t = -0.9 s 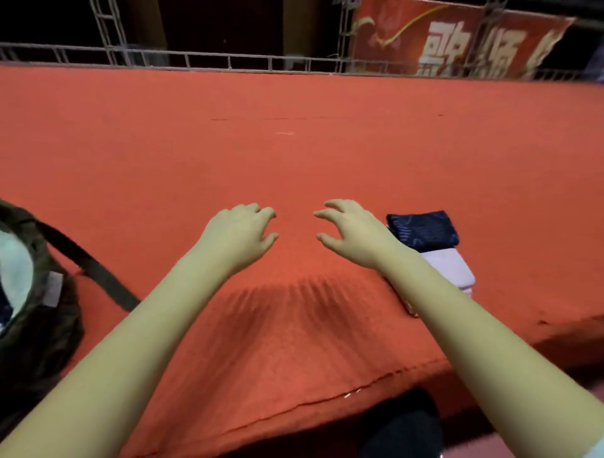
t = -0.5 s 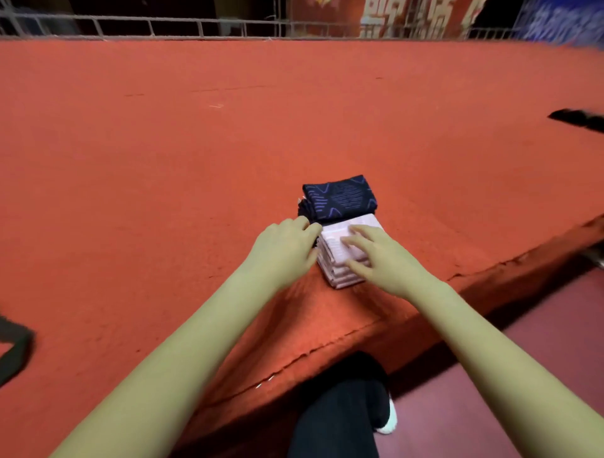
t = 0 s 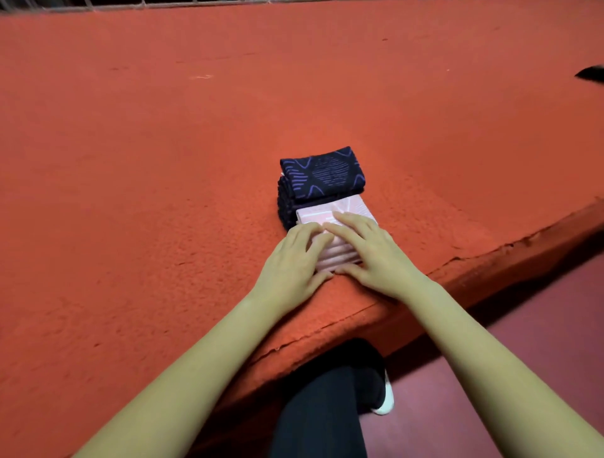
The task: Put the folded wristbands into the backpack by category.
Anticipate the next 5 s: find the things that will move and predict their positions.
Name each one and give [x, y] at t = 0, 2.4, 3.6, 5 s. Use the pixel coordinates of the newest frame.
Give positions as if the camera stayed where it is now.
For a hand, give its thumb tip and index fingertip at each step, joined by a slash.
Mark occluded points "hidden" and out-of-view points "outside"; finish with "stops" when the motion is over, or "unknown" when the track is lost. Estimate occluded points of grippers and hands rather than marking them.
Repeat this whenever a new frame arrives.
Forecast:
stack of pink folded wristbands: [333, 233] outside outside outside
left hand: [331, 274]/[326, 238] outside outside outside
right hand: [336, 268]/[326, 222] outside outside [17, 242]/[3, 196]

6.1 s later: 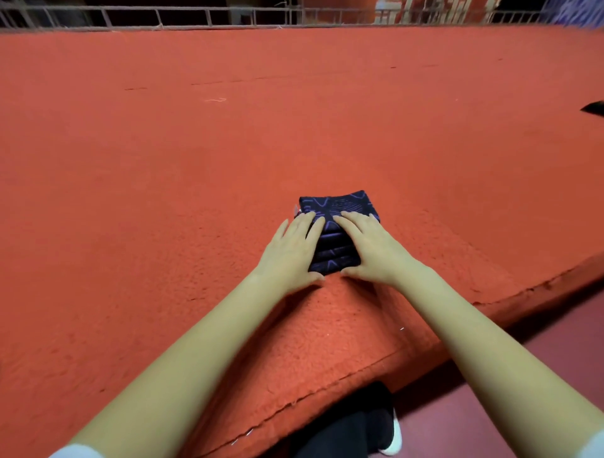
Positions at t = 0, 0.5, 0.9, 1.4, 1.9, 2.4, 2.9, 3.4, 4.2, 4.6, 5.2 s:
stack of navy and purple folded wristbands: [335, 231] [321, 223] [241, 269] [203, 303] [52, 303] outside outside outside outside outside hidden
left hand: [327, 275]/[321, 210] [322, 242]/[307, 217] [242, 300]/[234, 234] [203, 332]/[197, 269] [66, 329]/[64, 249] outside outside unknown
right hand: [340, 272]/[337, 213] [327, 241]/[321, 205] [250, 284]/[233, 239] [211, 332]/[215, 272] [73, 329]/[70, 264] outside outside outside outside outside outside

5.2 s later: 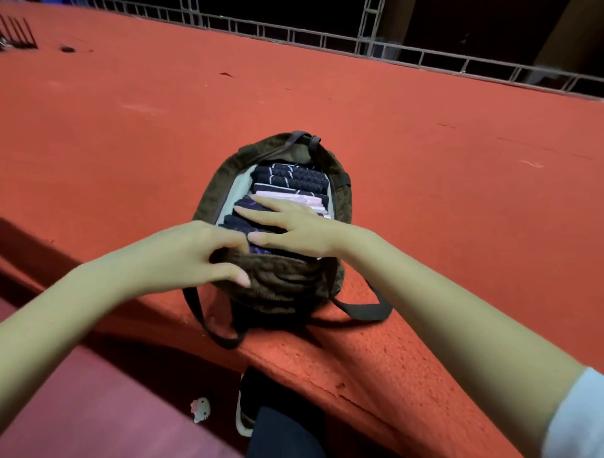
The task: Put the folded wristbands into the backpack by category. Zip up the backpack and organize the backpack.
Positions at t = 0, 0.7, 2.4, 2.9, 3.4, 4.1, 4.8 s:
stack of navy and purple folded wristbands: [255, 225] [279, 254] [276, 243] [302, 246] [340, 250] stops
leopard-print backpack: [276, 234] [274, 236] [291, 229] [297, 233] [305, 239] [310, 237] [319, 233]
left hand: [253, 305]/[243, 279] [311, 199]/[311, 184] [258, 153]/[241, 134] unknown
right hand: [251, 238]/[236, 211] [343, 214]/[345, 187] [269, 213]/[260, 215] unknown

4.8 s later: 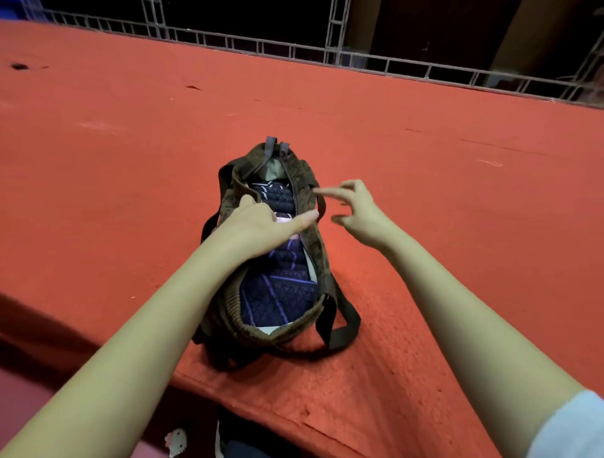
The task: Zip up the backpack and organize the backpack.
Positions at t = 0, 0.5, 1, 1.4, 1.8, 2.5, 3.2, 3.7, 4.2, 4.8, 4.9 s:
stack of navy and purple folded wristbands: [277, 281] [277, 281] [245, 261] [292, 255] [329, 250] [379, 244] stops
leopard-print backpack: [269, 255] [267, 251] [291, 252] [413, 276] [493, 326] [463, 313] [480, 320] [479, 322] [482, 322] [501, 327] [496, 327]
left hand: [318, 216]/[288, 242] [302, 229]/[283, 223] [304, 224]/[305, 216] [377, 203]/[400, 193] [496, 254]/[484, 238] outside outside outside outside [601, 265]/[563, 281] [598, 267]/[565, 283]
right hand: [334, 219]/[313, 197] [306, 202]/[261, 155] [338, 203]/[347, 200] [480, 219]/[471, 214] [572, 270]/[571, 253] outside outside outside outside outside outside

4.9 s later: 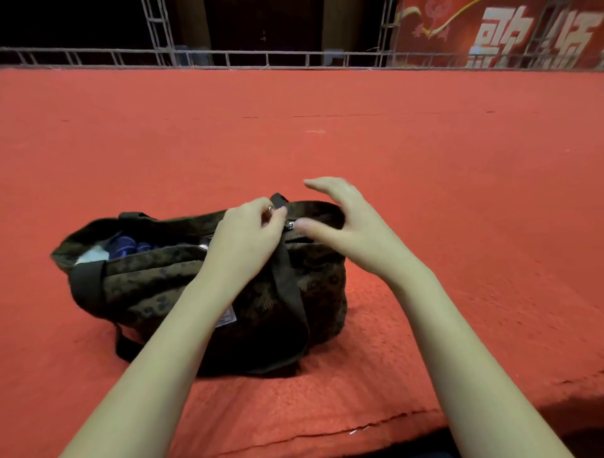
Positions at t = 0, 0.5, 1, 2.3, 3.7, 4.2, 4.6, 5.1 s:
leopard-print backpack: [212, 286] [210, 288] [209, 289] [207, 293] [223, 292] [240, 285] [243, 270] [368, 138]
left hand: [283, 202]/[273, 223] [276, 209]/[256, 234] [216, 202]/[211, 230] [103, 206]/[96, 233] [156, 233]/[150, 225] [187, 207]/[180, 212] [204, 203]/[191, 203] [346, 73]/[330, 73]
right hand: [295, 223]/[302, 184] [284, 230]/[297, 213] [219, 247]/[212, 198] [111, 263]/[143, 229] [242, 243]/[267, 222] [295, 222]/[310, 220] [295, 202]/[313, 208] [419, 82]/[430, 88]

